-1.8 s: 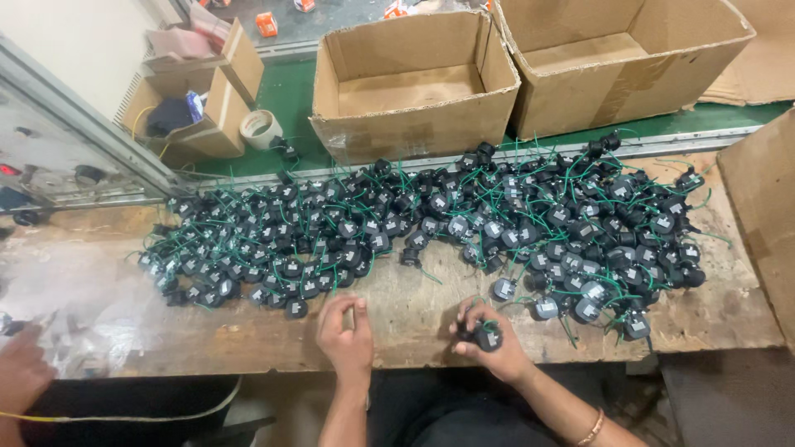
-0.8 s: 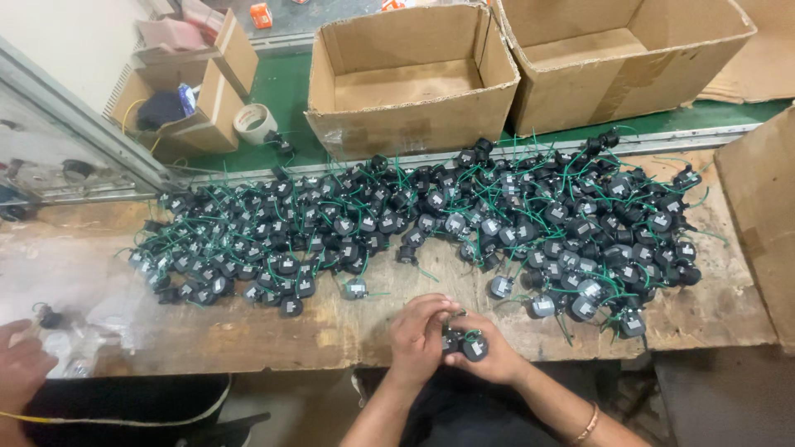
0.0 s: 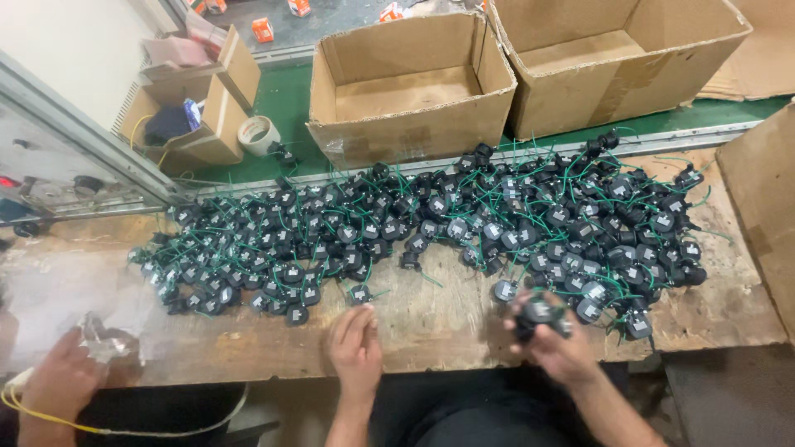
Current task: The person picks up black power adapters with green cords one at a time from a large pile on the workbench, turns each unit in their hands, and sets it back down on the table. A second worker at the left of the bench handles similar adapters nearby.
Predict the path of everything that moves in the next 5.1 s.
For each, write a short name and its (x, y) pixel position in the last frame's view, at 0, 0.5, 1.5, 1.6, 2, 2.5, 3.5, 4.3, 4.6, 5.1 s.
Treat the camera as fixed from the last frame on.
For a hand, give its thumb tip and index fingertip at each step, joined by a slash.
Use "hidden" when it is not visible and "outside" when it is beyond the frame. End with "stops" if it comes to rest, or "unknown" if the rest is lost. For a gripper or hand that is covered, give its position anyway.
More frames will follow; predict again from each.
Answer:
black adapter with green cord: (359, 296) (368, 305) (458, 344) (456, 353) (478, 335) (475, 343) hidden hidden hidden hidden
black adapter with green cord: (410, 261) (410, 261) (410, 261) (410, 261) (403, 267) (394, 275) (469, 340) (474, 337) (482, 331) hidden
black adapter with green cord: (417, 243) (417, 243) (417, 243) (417, 243) (417, 243) (417, 243) (417, 243) (420, 257) (425, 301) (473, 338)
left hand: (387, 320)/(382, 308) (368, 317)/(368, 309) (457, 341)/(455, 333) (451, 332)/(445, 327) (432, 301)/(435, 281) (403, 292)/(398, 268) (462, 344)/(466, 335) (428, 285)/(427, 265) (423, 294)/(427, 283) (461, 341)/(464, 334)
right hand: (542, 332)/(530, 302) (718, 272)/(740, 257) (458, 365)/(450, 336) (457, 370)/(451, 340) (467, 349)/(463, 319) (457, 358)/(458, 337) (457, 357)/(450, 331) (466, 354)/(457, 323) (466, 347)/(461, 316) (463, 360)/(459, 326)

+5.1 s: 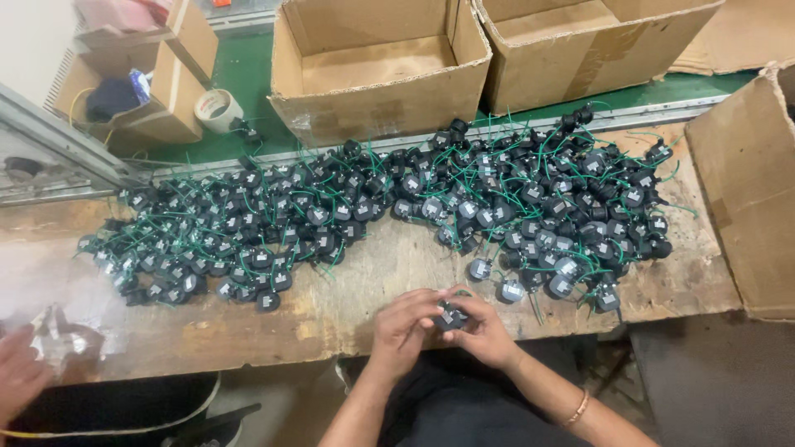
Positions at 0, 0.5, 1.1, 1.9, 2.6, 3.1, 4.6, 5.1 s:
left hand: (438, 319)/(441, 312) (416, 256)/(417, 244) (420, 261)/(411, 242) (427, 278)/(442, 268) (441, 290)/(442, 283) (448, 310)/(450, 302) unknown
right hand: (440, 337)/(437, 304) (442, 347)/(444, 315) (454, 322)/(451, 289) (474, 320)/(458, 294) (468, 308)/(465, 279) (461, 321)/(460, 281) (473, 325)/(468, 301) (475, 326)/(469, 300)

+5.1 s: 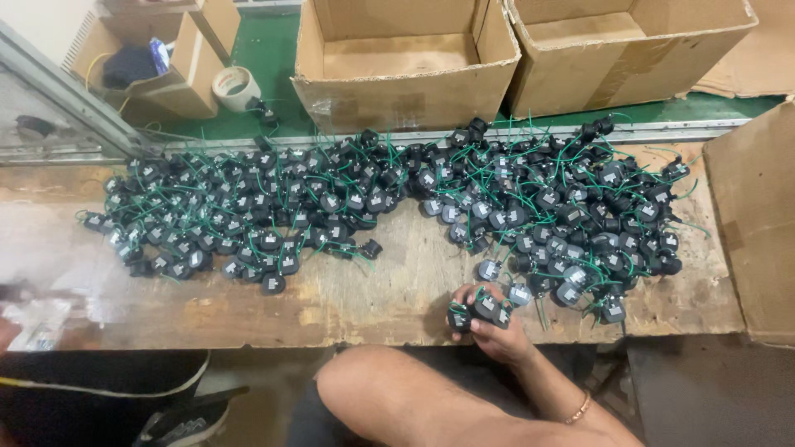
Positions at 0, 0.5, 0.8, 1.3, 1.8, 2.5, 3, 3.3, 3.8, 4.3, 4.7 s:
bunch of black adapters with green cords: (479, 312) (479, 312) (477, 306) outside hidden hidden hidden hidden hidden hidden hidden
black adapter with green cord: hidden hidden hidden hidden hidden hidden hidden hidden (456, 234) (456, 236) (447, 254)
right hand: (475, 327)/(471, 301) (474, 328)/(471, 303) (480, 328)/(472, 300) (761, 283)/outside (745, 261)/(769, 249) outside outside outside/(637, 445) outside/(471, 424) (470, 318)/(463, 304) (492, 315)/(464, 282)

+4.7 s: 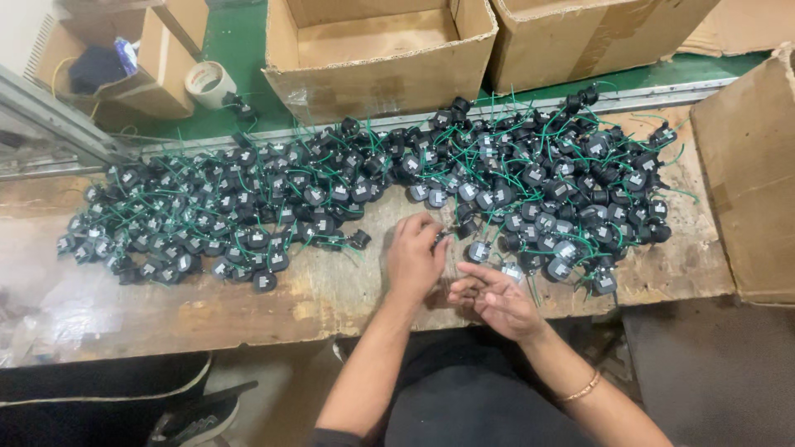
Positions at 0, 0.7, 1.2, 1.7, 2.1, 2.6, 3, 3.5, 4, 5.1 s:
black adapter with green cord: (440, 237) (458, 298) (460, 298) (463, 287) hidden hidden hidden hidden hidden hidden
black adapter with green cord: hidden hidden hidden (442, 281) (450, 293) (461, 300) (474, 278) hidden hidden hidden
black adapter with green cord: hidden hidden hidden (463, 215) (463, 215) (447, 237) (434, 255) (457, 295) (483, 309) (475, 309)
black adapter with green cord: (478, 252) (478, 252) (478, 252) (478, 252) (478, 252) (478, 252) (452, 252) (451, 251) (452, 247) (447, 311)
left hand: (444, 243)/(439, 231) (448, 293)/(452, 284) (445, 240)/(438, 224) (442, 256)/(442, 250) (457, 281)/(440, 274) (458, 245)/(472, 220) (442, 247)/(443, 241) (449, 292)/(441, 284) (433, 279)/(452, 271) (407, 290)/(396, 287)
right hand: (487, 295)/(457, 264) (441, 309)/(436, 293) (446, 307)/(446, 289) (448, 306)/(451, 260) (446, 310)/(444, 286) (451, 311)/(445, 283) (453, 298)/(459, 258) (445, 314)/(443, 289) (454, 317)/(464, 303) (451, 325)/(450, 295)

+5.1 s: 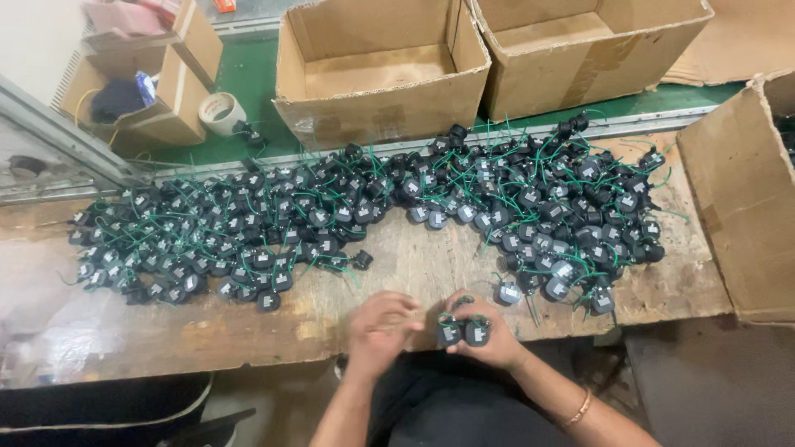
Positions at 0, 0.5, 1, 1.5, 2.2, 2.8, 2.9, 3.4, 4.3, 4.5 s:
black adapter with green cord: hidden hidden (340, 269) (340, 269) (340, 269) (353, 277) (349, 280) (446, 274) (451, 287) (453, 281)
black adapter with green cord: (361, 260) (361, 260) (361, 260) (361, 260) (361, 260) (370, 265) (370, 266) (381, 280) stops
left hand: (408, 311)/(397, 308) (360, 277)/(362, 270) (435, 283)/(438, 278) (435, 281)/(437, 283) (417, 302)/(410, 297) (357, 281)/(344, 269) (361, 281)/(344, 270) (437, 300)/(440, 286) (437, 300)/(433, 283) (439, 302)/(442, 293)
right hand: (453, 346)/(451, 316) (465, 301)/(452, 275) (463, 300)/(458, 271) (457, 311)/(448, 284) (463, 311)/(457, 288) (471, 305)/(459, 277) (471, 303)/(459, 276) (455, 300)/(459, 266) (461, 305)/(463, 275) (464, 300)/(465, 271)

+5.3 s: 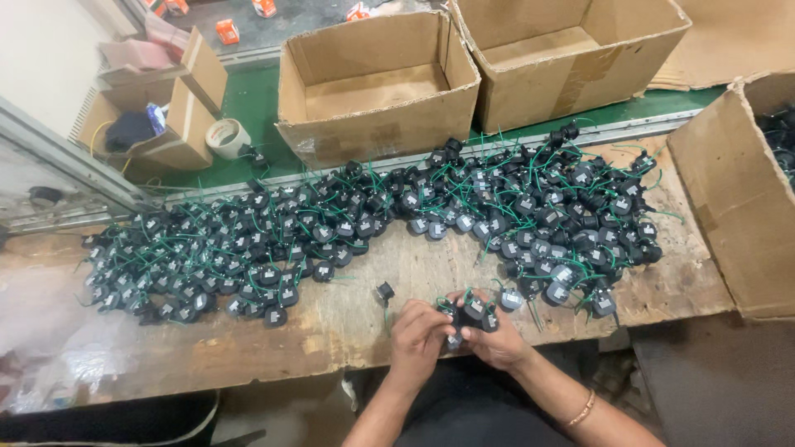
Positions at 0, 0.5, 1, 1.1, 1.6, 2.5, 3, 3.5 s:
bunch of black adapters with green cords: (468, 318) (500, 334) (511, 330) (515, 328) (518, 330) (522, 336) (517, 342) (518, 343)
left hand: (458, 325)/(449, 319) (472, 346)/(470, 334) (480, 336)/(478, 324) (482, 332)/(477, 321) (485, 337)/(475, 332) (487, 337)/(478, 332) (480, 335)/(474, 333) (486, 346)/(480, 341)
right hand: (464, 331)/(461, 303) (498, 345)/(496, 314) (507, 342)/(510, 310) (512, 340)/(516, 308) (516, 345)/(522, 311) (509, 354)/(523, 324) (501, 360)/(518, 332) (501, 361)/(515, 332)

